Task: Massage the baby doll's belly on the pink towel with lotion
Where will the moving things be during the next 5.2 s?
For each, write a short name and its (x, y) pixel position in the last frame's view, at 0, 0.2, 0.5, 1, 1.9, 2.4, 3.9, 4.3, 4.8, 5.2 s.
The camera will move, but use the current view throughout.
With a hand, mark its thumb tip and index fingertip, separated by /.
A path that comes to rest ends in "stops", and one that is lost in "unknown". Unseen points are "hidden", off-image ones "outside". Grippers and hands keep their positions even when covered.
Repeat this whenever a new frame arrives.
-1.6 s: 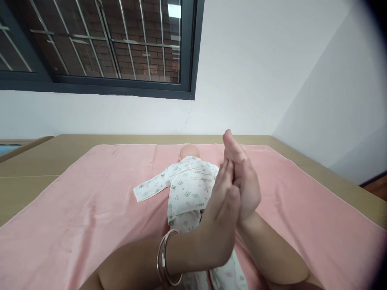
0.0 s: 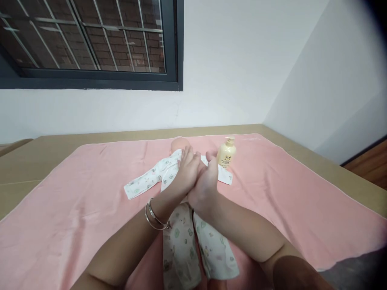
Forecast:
right hand: (209, 153)/(187, 145) (190, 170)/(180, 155) unknown

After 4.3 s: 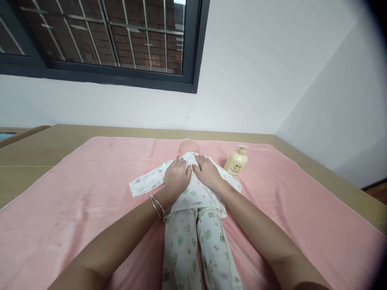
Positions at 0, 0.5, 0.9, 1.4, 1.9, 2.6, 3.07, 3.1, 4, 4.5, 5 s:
right hand: (194, 164)/(195, 156) (195, 166)/(193, 163) (197, 163)/(195, 156) (197, 166)/(193, 159) (195, 164)/(193, 159) (195, 164)/(195, 156) (196, 164)/(195, 156) (196, 165)/(195, 156) (193, 166)/(195, 156) (193, 168)/(197, 159) (192, 170)/(192, 161)

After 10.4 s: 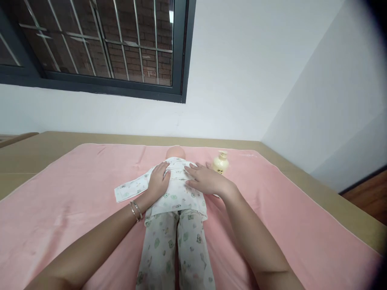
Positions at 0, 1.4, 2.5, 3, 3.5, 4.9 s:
left hand: (169, 171)/(171, 164) (200, 147)/(209, 152) (150, 148)/(157, 148) (169, 162)/(187, 155) (165, 171)/(188, 167) (165, 165)/(168, 161)
right hand: (186, 182)/(184, 168) (226, 152)/(222, 155) (139, 175)/(144, 158) (165, 163)/(168, 142) (159, 199)/(164, 153) (170, 182)/(169, 169)

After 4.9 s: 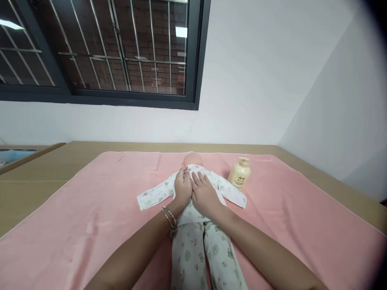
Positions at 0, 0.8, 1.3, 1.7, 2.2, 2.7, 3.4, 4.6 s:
left hand: (187, 171)/(189, 167) (194, 175)/(192, 168) (196, 177)/(192, 178) (193, 175)/(192, 172) (194, 175)/(192, 169) (196, 179)/(193, 176) (194, 176)/(194, 170) (195, 177)/(191, 170)
right hand: (193, 188)/(190, 174) (201, 182)/(200, 176) (201, 178)/(199, 167) (199, 184)/(197, 173) (199, 178)/(199, 169) (200, 179)/(199, 168) (201, 182)/(200, 182) (201, 180)/(199, 171)

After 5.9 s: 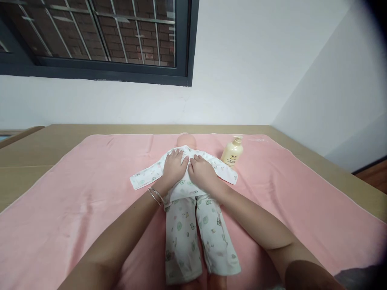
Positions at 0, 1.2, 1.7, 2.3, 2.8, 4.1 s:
left hand: (187, 157)/(184, 151) (187, 159)/(183, 152) (187, 159)/(184, 152) (186, 159)/(185, 153) (184, 160)/(185, 151) (208, 141)/(216, 140)
right hand: (190, 165)/(189, 161) (195, 158)/(192, 151) (195, 157)/(191, 150) (194, 157)/(192, 150) (192, 158)/(190, 146) (234, 137)/(230, 126)

